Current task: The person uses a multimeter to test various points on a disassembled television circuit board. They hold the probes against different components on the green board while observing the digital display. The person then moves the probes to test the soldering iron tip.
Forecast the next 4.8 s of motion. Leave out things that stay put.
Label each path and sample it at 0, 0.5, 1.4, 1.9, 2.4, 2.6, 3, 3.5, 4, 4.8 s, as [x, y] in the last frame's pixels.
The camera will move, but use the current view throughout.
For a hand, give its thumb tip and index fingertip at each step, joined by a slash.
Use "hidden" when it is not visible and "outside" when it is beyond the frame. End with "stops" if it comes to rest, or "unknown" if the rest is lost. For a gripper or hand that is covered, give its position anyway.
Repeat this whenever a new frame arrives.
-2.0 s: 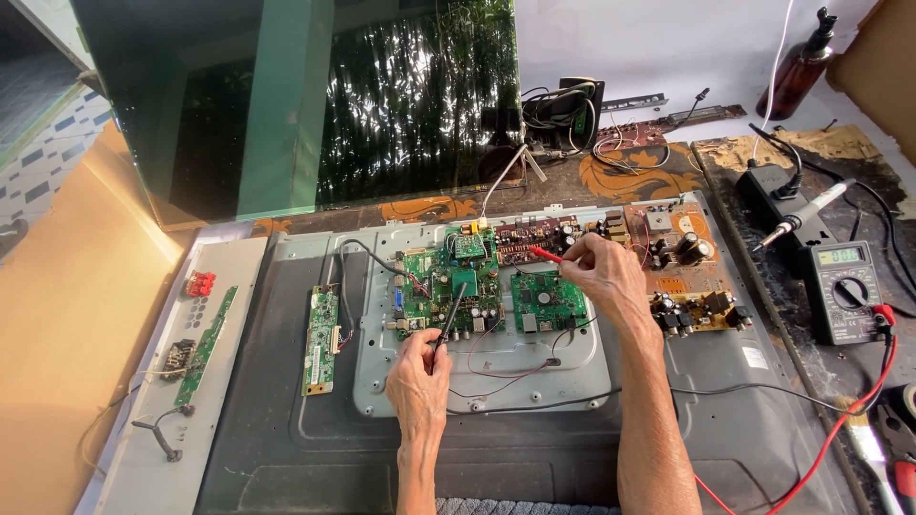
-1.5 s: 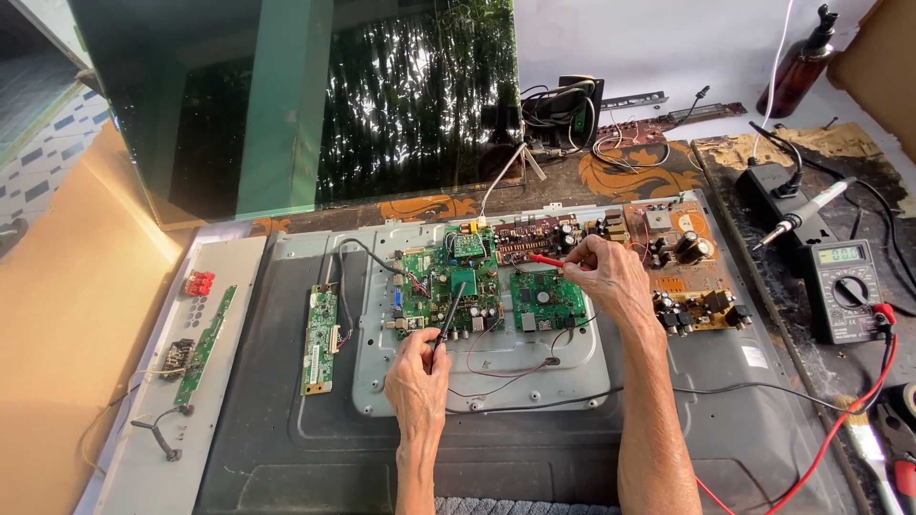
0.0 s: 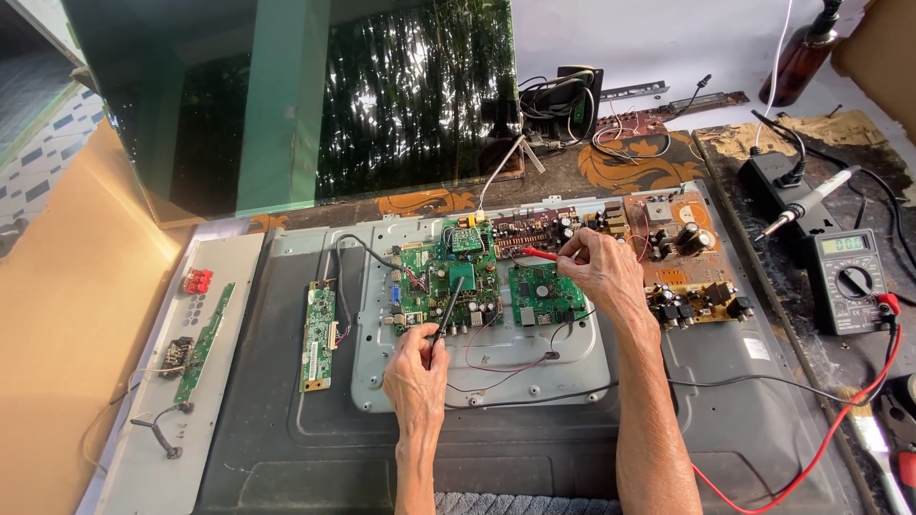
red multimeter probe: [550, 256] [553, 252] [575, 244] [613, 231] [604, 233] [599, 236] [594, 235] [604, 227] [527, 276] [522, 279]
right hand: [563, 265]/[562, 266] [572, 258]/[571, 258] [594, 246]/[593, 245] [623, 243]/[624, 238] [611, 238]/[615, 240] [609, 243]/[610, 243] [609, 244]/[610, 244] [621, 231]/[620, 229] [541, 276]/[543, 279] [536, 279]/[536, 281]

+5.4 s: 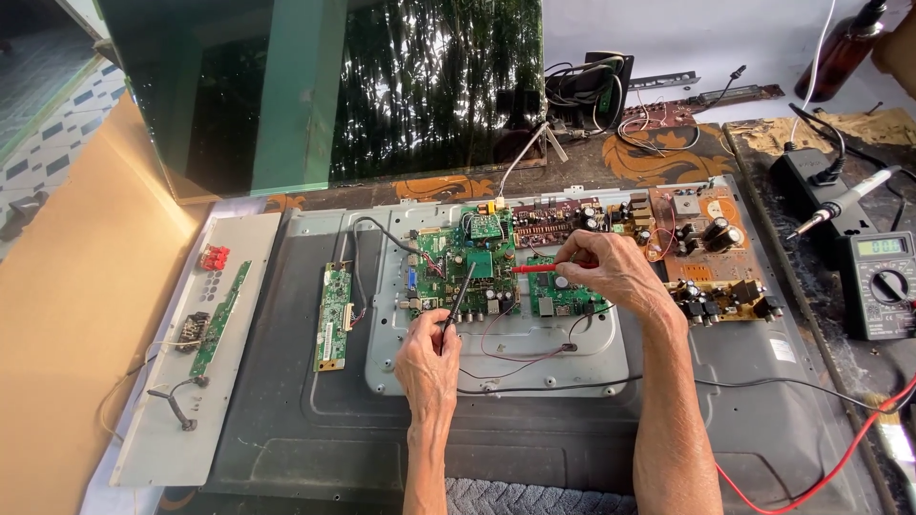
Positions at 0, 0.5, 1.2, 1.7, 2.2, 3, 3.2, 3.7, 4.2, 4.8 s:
red multimeter probe: [545, 267] [540, 263] [537, 267] [538, 267] [535, 265] [541, 282] [540, 282] [540, 282] [525, 281] [495, 286]
black multimeter probe: [457, 305] [457, 304] [457, 305] [455, 303] [449, 301] [445, 302] stops
right hand: [560, 267]/[561, 270] [554, 269]/[554, 265] [554, 273]/[554, 267] [553, 270]/[555, 267] [548, 274]/[548, 268] [556, 287]/[558, 280] [557, 286]/[557, 279] [556, 286]/[557, 280] [536, 284]/[536, 279] [508, 289]/[511, 284]

